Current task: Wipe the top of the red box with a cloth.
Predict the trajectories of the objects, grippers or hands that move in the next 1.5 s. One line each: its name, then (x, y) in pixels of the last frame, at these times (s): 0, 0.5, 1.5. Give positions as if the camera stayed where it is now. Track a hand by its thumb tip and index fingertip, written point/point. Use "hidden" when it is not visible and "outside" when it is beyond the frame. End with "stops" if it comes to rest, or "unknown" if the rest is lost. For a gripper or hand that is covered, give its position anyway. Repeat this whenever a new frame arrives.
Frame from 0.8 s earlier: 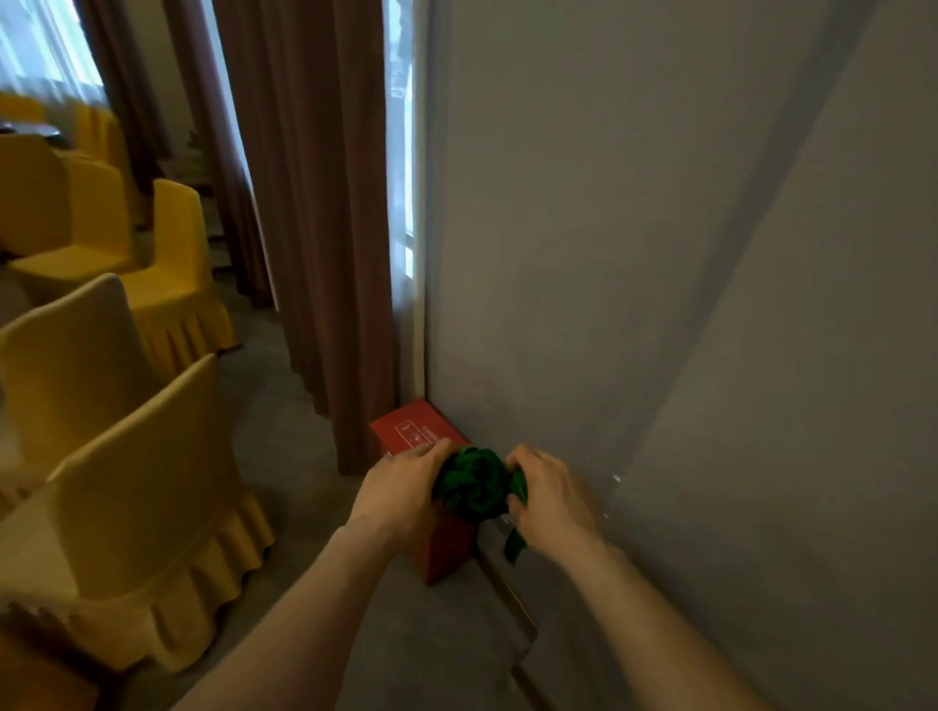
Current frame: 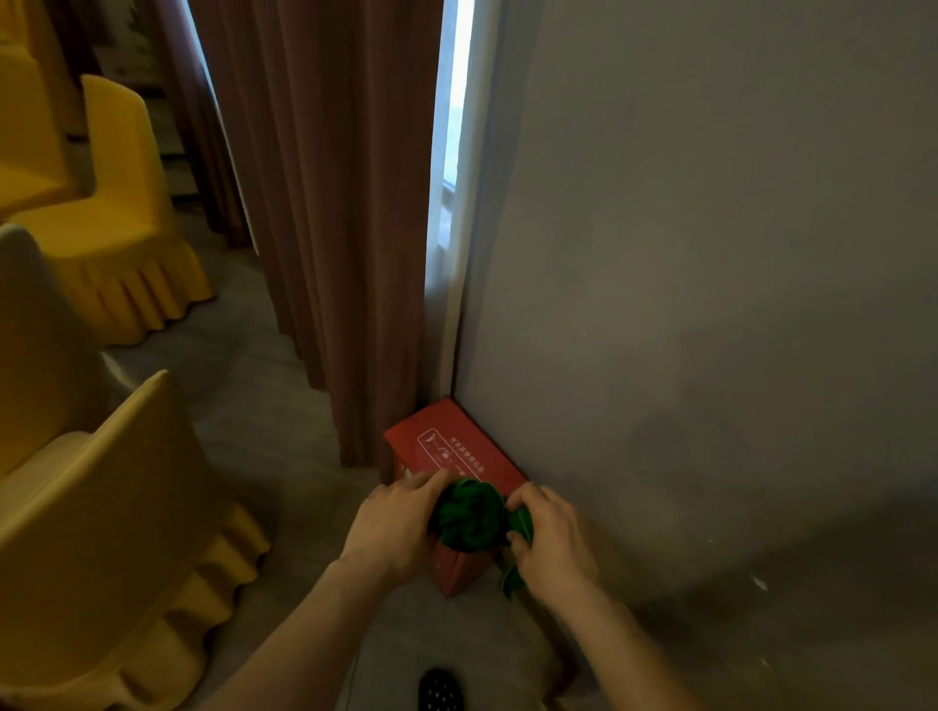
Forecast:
green cloth: (473, 516) (476, 454) (470, 449)
left hand: (442, 519)/(456, 482) (462, 467)/(465, 439) (466, 492)/(453, 440)
right hand: (512, 538)/(508, 514) (500, 475)/(494, 454) (479, 504)/(485, 456)

